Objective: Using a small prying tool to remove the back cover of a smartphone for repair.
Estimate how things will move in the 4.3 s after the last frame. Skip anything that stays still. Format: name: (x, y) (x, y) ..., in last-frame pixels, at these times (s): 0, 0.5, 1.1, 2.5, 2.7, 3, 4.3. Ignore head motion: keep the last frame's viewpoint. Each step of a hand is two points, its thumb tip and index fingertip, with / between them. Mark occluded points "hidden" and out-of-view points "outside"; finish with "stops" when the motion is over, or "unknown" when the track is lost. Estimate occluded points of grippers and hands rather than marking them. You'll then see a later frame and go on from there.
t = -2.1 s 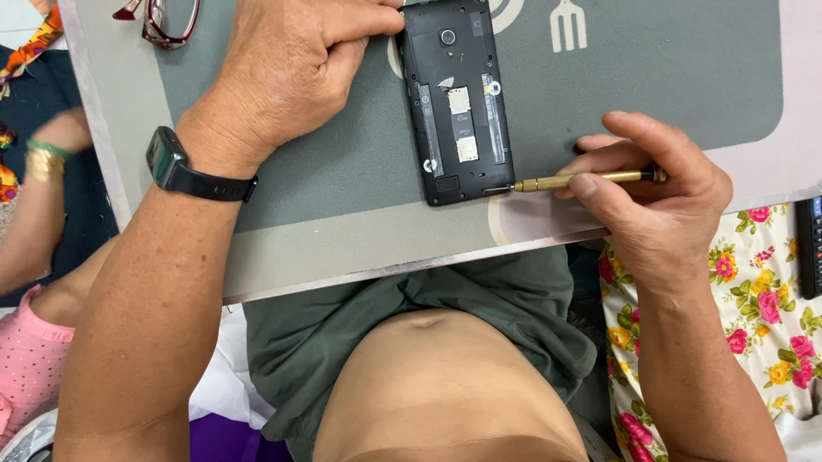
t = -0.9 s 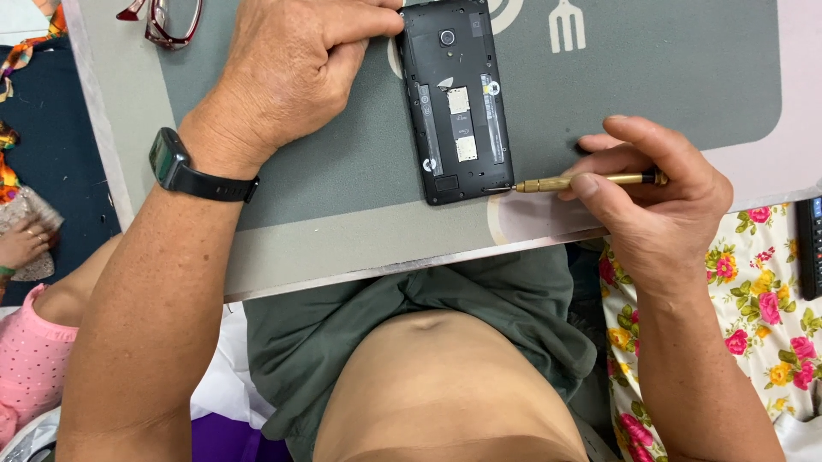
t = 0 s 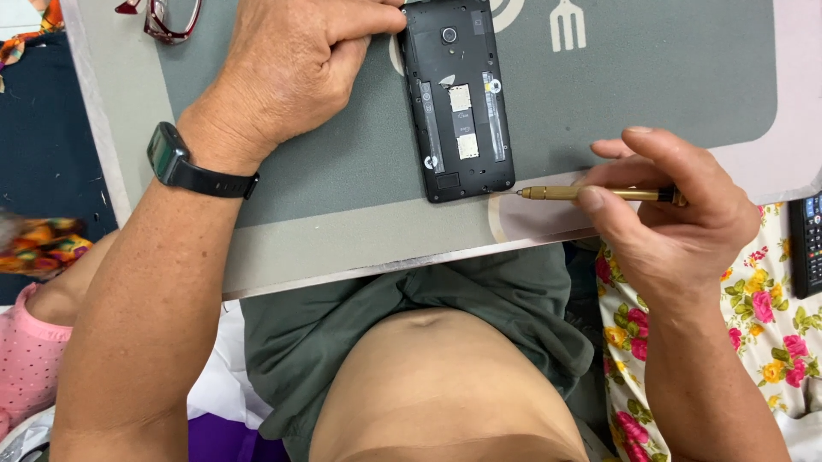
small gold screwdriver: (591, 194) (584, 191) (519, 190) (494, 188) (495, 190) (495, 192) (508, 188)
right hand: (587, 184)/(631, 135) (579, 177)/(616, 132) (542, 182)/(504, 163) (501, 182)/(461, 147) (496, 172)/(480, 144) (519, 179)/(469, 159) (547, 168)/(473, 129)

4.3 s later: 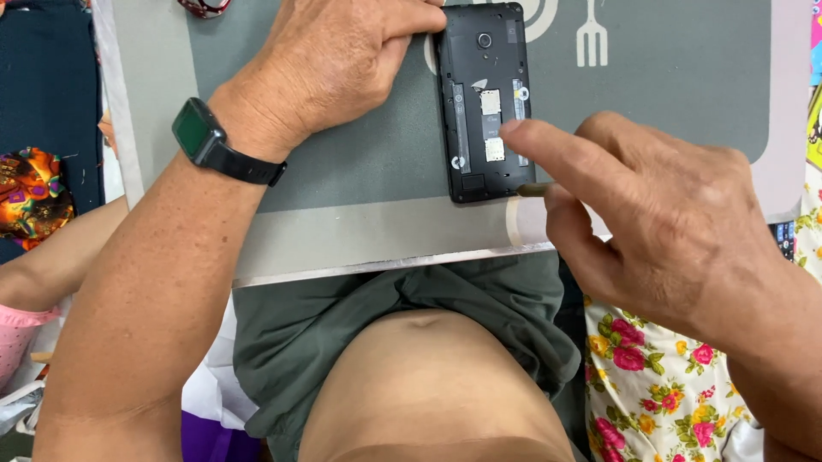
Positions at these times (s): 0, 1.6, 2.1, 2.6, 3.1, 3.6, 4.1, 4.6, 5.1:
small gold screwdriver: (542, 190) (528, 191) (545, 190) (535, 191) (535, 192) (533, 188) (532, 191) (541, 191) (570, 193)
right hand: (581, 174)/(516, 131) (543, 191)/(494, 164) (545, 173)/(516, 148) (528, 210)/(501, 142) (545, 183)/(548, 169) (558, 167)/(534, 139) (547, 186)/(514, 170) (569, 180)/(574, 194) (565, 200)/(553, 123)

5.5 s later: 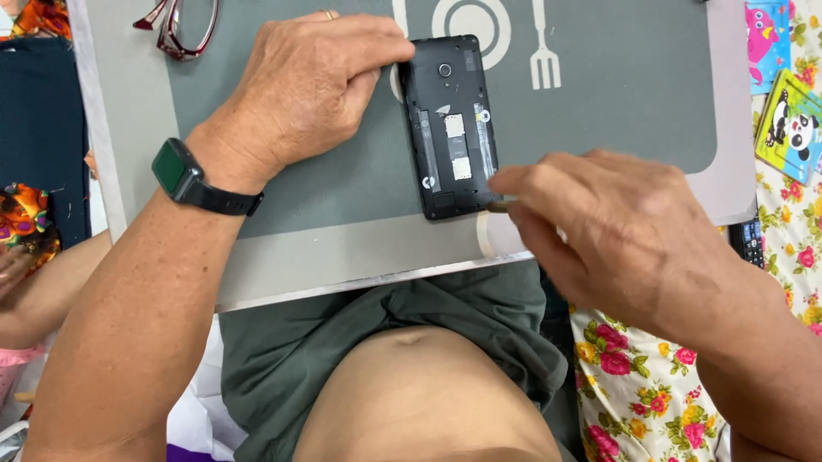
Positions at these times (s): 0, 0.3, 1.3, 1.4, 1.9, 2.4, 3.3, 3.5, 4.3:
small gold screwdriver: (505, 205) (516, 203) hidden hidden hidden hidden (512, 187) (515, 188) (501, 172)
left hand: (356, 61)/(407, 54) (356, 62)/(406, 55) (358, 63)/(406, 53) (357, 63)/(406, 54) (366, 59)/(405, 52) (362, 58)/(403, 52) (467, 191)/(425, 140) (465, 189)/(425, 137) (435, 185)/(426, 146)
right hand: (521, 199)/(510, 194) (501, 199)/(544, 212) (514, 202)/(475, 187) (510, 228)/(453, 206) (514, 211)/(475, 193) (497, 187)/(477, 178) (528, 188)/(512, 155) (542, 187)/(492, 163) (521, 164)/(463, 136)

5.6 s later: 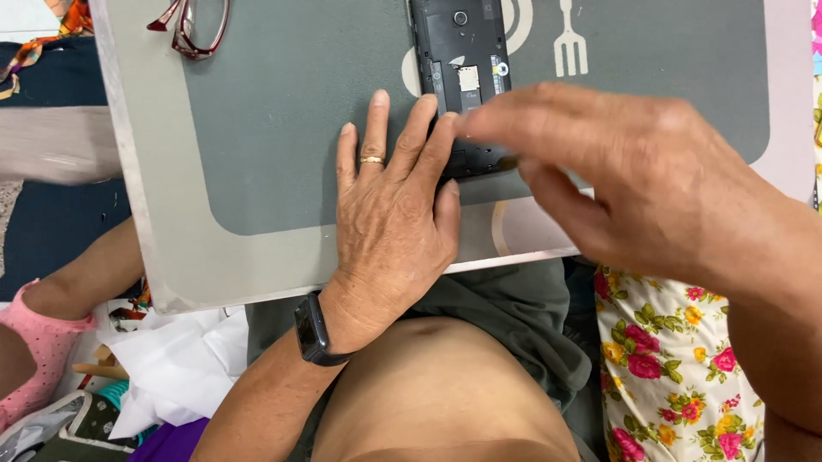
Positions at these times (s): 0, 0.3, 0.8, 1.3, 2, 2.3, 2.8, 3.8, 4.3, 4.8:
small gold screwdriver: (514, 162) (536, 152) (518, 161) (510, 163) (501, 166) (506, 163) (504, 168) hidden hidden hidden
left hand: (444, 188)/(452, 116) (450, 191)/(434, 109) (460, 199)/(416, 123) (461, 211)/(442, 135) (462, 210)/(451, 144) stops
right hand: (536, 148)/(470, 116) (523, 153)/(491, 108) (551, 150)/(479, 115) (505, 134)/(499, 113) (531, 130)/(484, 117) (532, 138)/(482, 107) (538, 162)/(463, 133) (499, 142)/(522, 162) (533, 174)/(457, 156) (506, 163)/(479, 128)

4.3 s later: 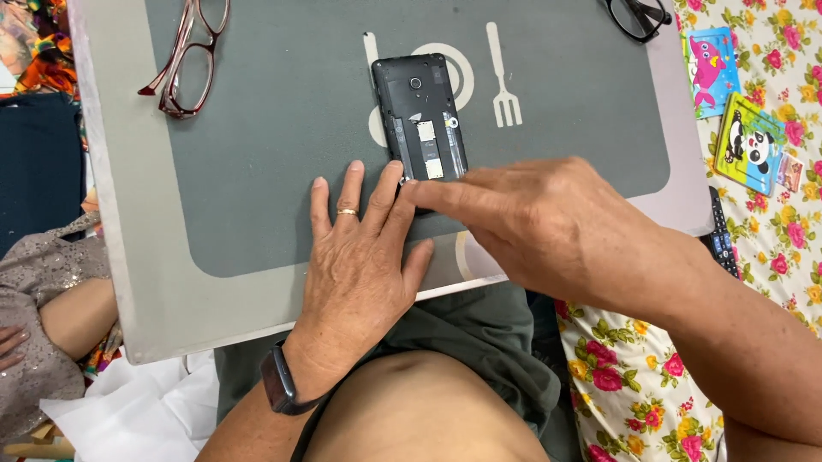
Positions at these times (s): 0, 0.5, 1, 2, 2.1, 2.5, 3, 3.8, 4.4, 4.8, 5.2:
small gold screwdriver: hidden hidden hidden (458, 201) (478, 197) (462, 199) (457, 205) (472, 196) (465, 199) (495, 151) outside
right hand: (482, 205)/(418, 192) (459, 197)/(435, 169) (457, 196)/(433, 164) (470, 191)/(441, 174) (463, 193)/(443, 168) (472, 182)/(444, 162) (496, 209)/(425, 185) (467, 192)/(449, 167) (486, 195)/(440, 171) (507, 142)/(485, 120) outside

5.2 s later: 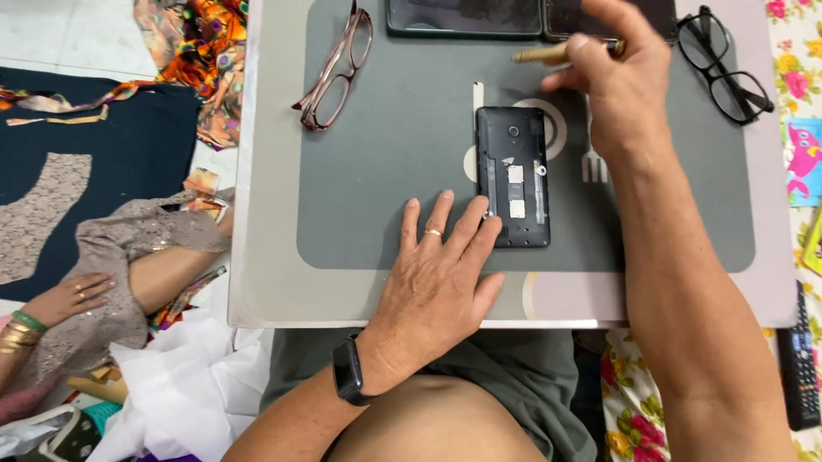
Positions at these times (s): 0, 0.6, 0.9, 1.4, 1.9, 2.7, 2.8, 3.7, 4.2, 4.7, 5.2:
small gold screwdriver: (563, 53) (548, 65) (543, 69) (561, 81) (572, 160) (560, 162) (560, 161) (557, 166) (558, 165) (557, 168) (527, 153)
right hand: (573, 40)/(580, 8) (557, 53)/(555, 23) (552, 54)/(551, 25) (569, 76)/(575, 37) (581, 154)/(596, 115) (562, 157)/(577, 121) (563, 158)/(578, 121) (560, 160)/(573, 126) (562, 159)/(573, 124) (556, 165)/(563, 126) (539, 152)/(497, 108)

